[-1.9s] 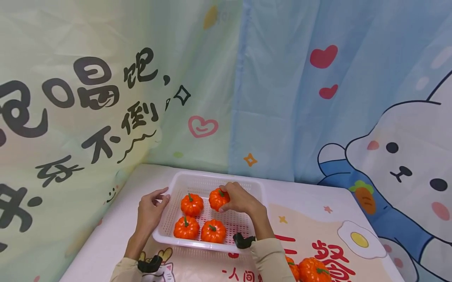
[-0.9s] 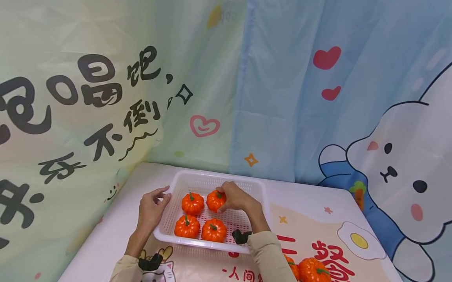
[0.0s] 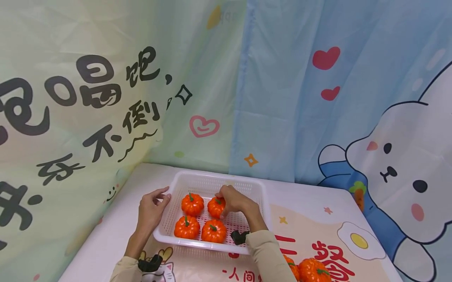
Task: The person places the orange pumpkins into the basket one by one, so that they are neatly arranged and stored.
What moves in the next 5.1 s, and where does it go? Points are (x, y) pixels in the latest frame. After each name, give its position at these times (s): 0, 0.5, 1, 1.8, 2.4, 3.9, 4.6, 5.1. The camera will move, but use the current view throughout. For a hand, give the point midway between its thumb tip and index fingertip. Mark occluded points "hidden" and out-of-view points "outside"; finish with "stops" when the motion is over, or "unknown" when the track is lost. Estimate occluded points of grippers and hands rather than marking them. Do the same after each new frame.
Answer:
right hand: (223, 205) (222, 204) (222, 204) (226, 200) (232, 199) (266, 206) (280, 220) (286, 235)

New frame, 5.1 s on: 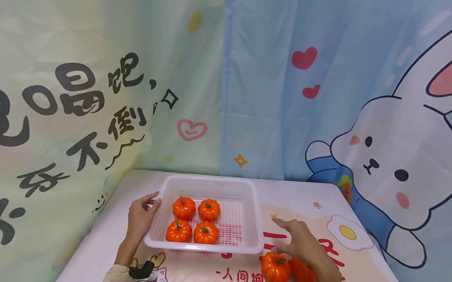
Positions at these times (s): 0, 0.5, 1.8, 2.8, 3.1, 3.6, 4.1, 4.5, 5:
small orange pumpkin: (275, 268) (275, 268) (276, 266) (282, 257) (284, 254) (284, 250) (285, 246) (285, 243) (282, 242)
right hand: (276, 231) (276, 246) (276, 261) (279, 252) (281, 250) (282, 247) (283, 244) (282, 241) (278, 241)

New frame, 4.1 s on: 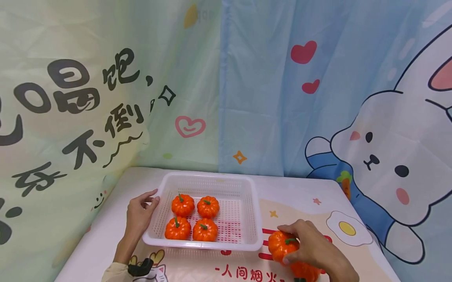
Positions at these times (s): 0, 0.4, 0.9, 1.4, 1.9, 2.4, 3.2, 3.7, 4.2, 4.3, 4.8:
small orange pumpkin: (282, 246) (282, 244) (279, 243) (274, 239) (266, 235) (260, 232) (251, 225) (244, 224) (239, 225) (238, 225) (236, 227)
right hand: (282, 241) (281, 238) (277, 238) (274, 234) (265, 231) (259, 227) (251, 222) (244, 219) (241, 219) (240, 220) (238, 223)

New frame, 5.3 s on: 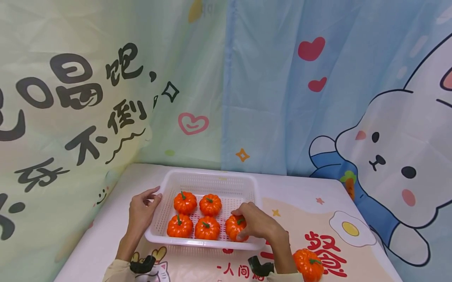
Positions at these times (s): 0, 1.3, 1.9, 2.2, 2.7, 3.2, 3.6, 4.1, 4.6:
right hand: (239, 223) (236, 227) (238, 226) (238, 226) (243, 218) (261, 217) (274, 221) (287, 226) (297, 237)

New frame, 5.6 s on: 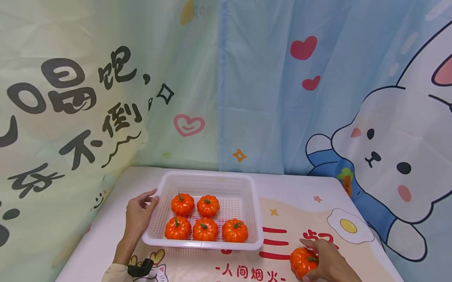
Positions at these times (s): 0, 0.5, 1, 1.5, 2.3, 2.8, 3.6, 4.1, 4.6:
small orange pumpkin: (304, 263) (305, 263) (304, 262) (301, 256) (301, 252) (299, 248) (293, 241) (291, 237) (288, 234)
right hand: (302, 254) (303, 256) (303, 256) (301, 251) (300, 248) (298, 242) (294, 236) (293, 234) (291, 231)

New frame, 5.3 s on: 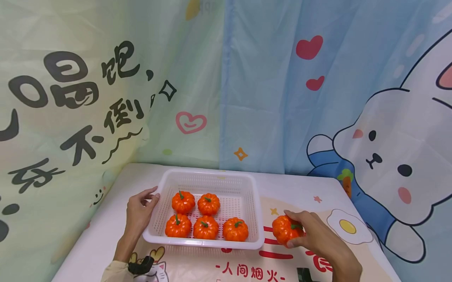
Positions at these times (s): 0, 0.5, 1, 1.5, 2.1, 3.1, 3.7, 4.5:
small orange pumpkin: (287, 230) (284, 228) (280, 224) (275, 221) (267, 217) (255, 214) (246, 209) (243, 207)
right hand: (288, 226) (285, 224) (280, 219) (276, 217) (268, 213) (257, 209) (249, 204) (246, 202)

